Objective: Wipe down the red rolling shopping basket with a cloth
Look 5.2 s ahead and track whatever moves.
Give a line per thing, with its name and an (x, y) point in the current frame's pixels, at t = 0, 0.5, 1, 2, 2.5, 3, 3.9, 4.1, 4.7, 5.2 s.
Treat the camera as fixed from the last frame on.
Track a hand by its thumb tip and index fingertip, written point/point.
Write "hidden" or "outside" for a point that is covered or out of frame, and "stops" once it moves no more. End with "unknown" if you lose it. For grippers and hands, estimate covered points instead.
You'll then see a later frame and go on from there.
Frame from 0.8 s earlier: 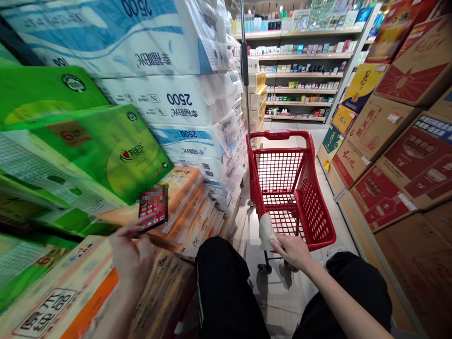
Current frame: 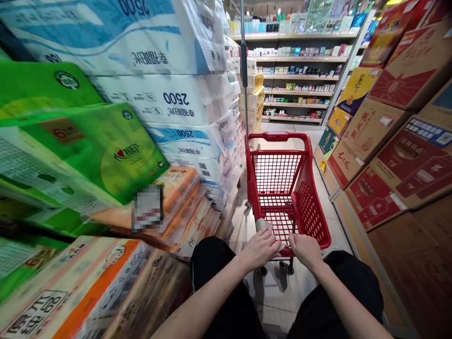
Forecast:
red rolling shopping basket: (285, 195) (285, 194) (286, 193) (290, 196) (293, 193) (293, 192) (298, 191) (296, 192) (293, 190) (293, 188)
pale grey cleaning cloth: (262, 226) (267, 232) (266, 227) (256, 178) (295, 246) (291, 234) (288, 202) (274, 215) (290, 203) (273, 200)
left hand: (281, 255)/(279, 246) (274, 249)/(272, 241) (264, 222)/(257, 215) (265, 182)/(257, 172) (288, 248)/(280, 229) (294, 247)/(307, 249) (284, 210)/(288, 207) (269, 213)/(269, 208) (283, 204)/(281, 203) (284, 204)/(281, 205)
right hand: (292, 235)/(295, 246) (290, 234)/(293, 244) (288, 240)/(290, 245) (303, 242)/(304, 246) (312, 239)/(313, 244) (310, 227)/(310, 239) (302, 224)/(300, 223) (297, 227)/(295, 223) (304, 228)/(300, 229) (307, 226)/(303, 226)

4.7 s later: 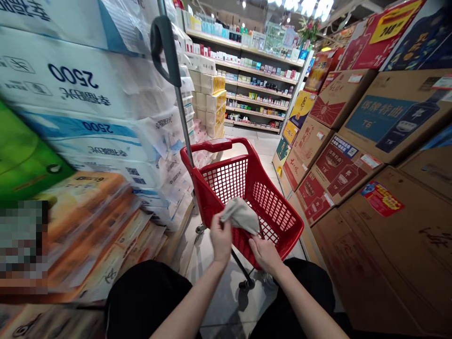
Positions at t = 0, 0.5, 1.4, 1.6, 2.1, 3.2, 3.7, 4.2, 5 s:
pale grey cleaning cloth: (240, 215) (225, 211) (250, 210) (253, 226) (281, 228) (285, 232) (272, 230) (278, 231) (272, 239)
left hand: (229, 218)/(228, 216) (234, 216)/(231, 218) (247, 214)/(256, 209) (256, 211)/(262, 202) (244, 218)/(235, 218) (248, 216)/(239, 216) (245, 215)/(237, 213) (240, 214)/(238, 215) (236, 219)/(236, 221)
right hand: (252, 240)/(249, 241) (256, 237)/(252, 237) (281, 224)/(278, 229) (260, 222)/(263, 205) (284, 224)/(283, 215) (290, 231)/(296, 229) (278, 230)/(277, 230) (288, 229)/(289, 229) (281, 231)/(284, 227)

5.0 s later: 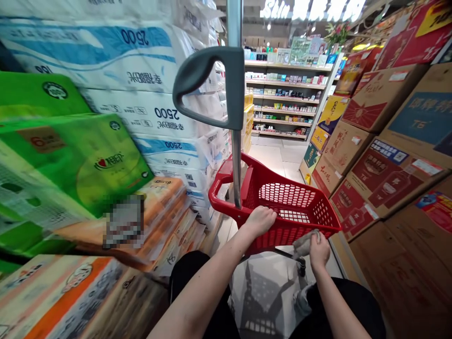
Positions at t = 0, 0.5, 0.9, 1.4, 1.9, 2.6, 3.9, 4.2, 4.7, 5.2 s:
pale grey cleaning cloth: (305, 244) (294, 244) (289, 240) (285, 241) (285, 242) (308, 246) (320, 237) (321, 241) (296, 219) (310, 225)
right hand: (315, 236)/(317, 233) (298, 236)/(299, 231) (294, 233)/(293, 227) (285, 237)/(286, 230) (287, 236)/(286, 228) (316, 239)/(315, 233) (322, 237)/(321, 231) (328, 237)/(330, 232) (297, 217)/(296, 209) (312, 223)/(310, 213)

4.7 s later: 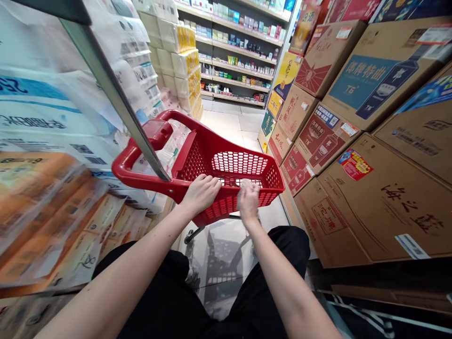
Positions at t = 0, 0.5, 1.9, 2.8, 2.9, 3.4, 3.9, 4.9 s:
pale grey cleaning cloth: (244, 189) (257, 192) (244, 199) (232, 196) (245, 198) (228, 194) (278, 194) (255, 194)
left hand: (216, 187)/(217, 190) (216, 187)/(217, 188) (232, 193)/(232, 196) (203, 191)/(207, 185) (204, 190)/(207, 183) (206, 187)/(201, 190) (206, 187)/(205, 190) (197, 187)/(193, 190)
right hand: (244, 187)/(244, 179) (259, 190)/(258, 181) (240, 192)/(240, 188) (232, 192)/(230, 184) (247, 191)/(245, 184) (224, 192)/(223, 182) (281, 191)/(280, 183) (256, 190)/(258, 182)

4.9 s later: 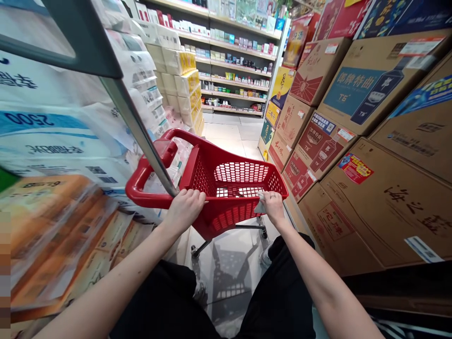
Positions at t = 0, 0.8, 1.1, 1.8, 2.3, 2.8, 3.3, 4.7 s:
pale grey cleaning cloth: (260, 203) (248, 202) (210, 202) (230, 201) (227, 207) (256, 199) (242, 196) (219, 192)
left hand: (205, 201)/(201, 204) (196, 200)/(207, 195) (198, 201)/(205, 196) (202, 199)/(206, 200) (209, 198)/(212, 200) (215, 201)/(218, 195) (218, 199)/(221, 194) (208, 189)/(201, 189)
right hand: (260, 200)/(262, 192) (246, 199)/(246, 189) (212, 206)/(210, 188) (237, 199)/(232, 188) (232, 211)/(230, 207) (259, 201)/(257, 196) (244, 201)/(243, 192) (225, 201)/(221, 188)

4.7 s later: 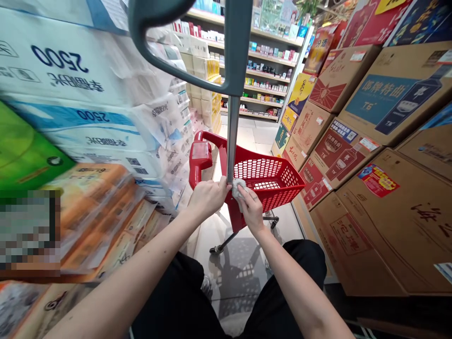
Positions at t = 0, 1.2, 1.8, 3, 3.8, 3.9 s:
red rolling shopping basket: (247, 181) (257, 173) (260, 173) (256, 171) (249, 172) (247, 170)
pale grey cleaning cloth: (238, 189) (238, 166) (248, 173) (250, 182) (288, 193) (281, 195)
left hand: (229, 186)/(223, 185) (224, 183)/(226, 184) (225, 181)/(230, 169) (233, 181)/(229, 192) (242, 187)/(243, 170) (242, 185)/(242, 171)
right hand: (243, 198)/(240, 186) (250, 154)/(255, 137) (238, 174)/(256, 156) (252, 178)/(251, 178) (297, 196)/(292, 188) (289, 200)/(283, 194)

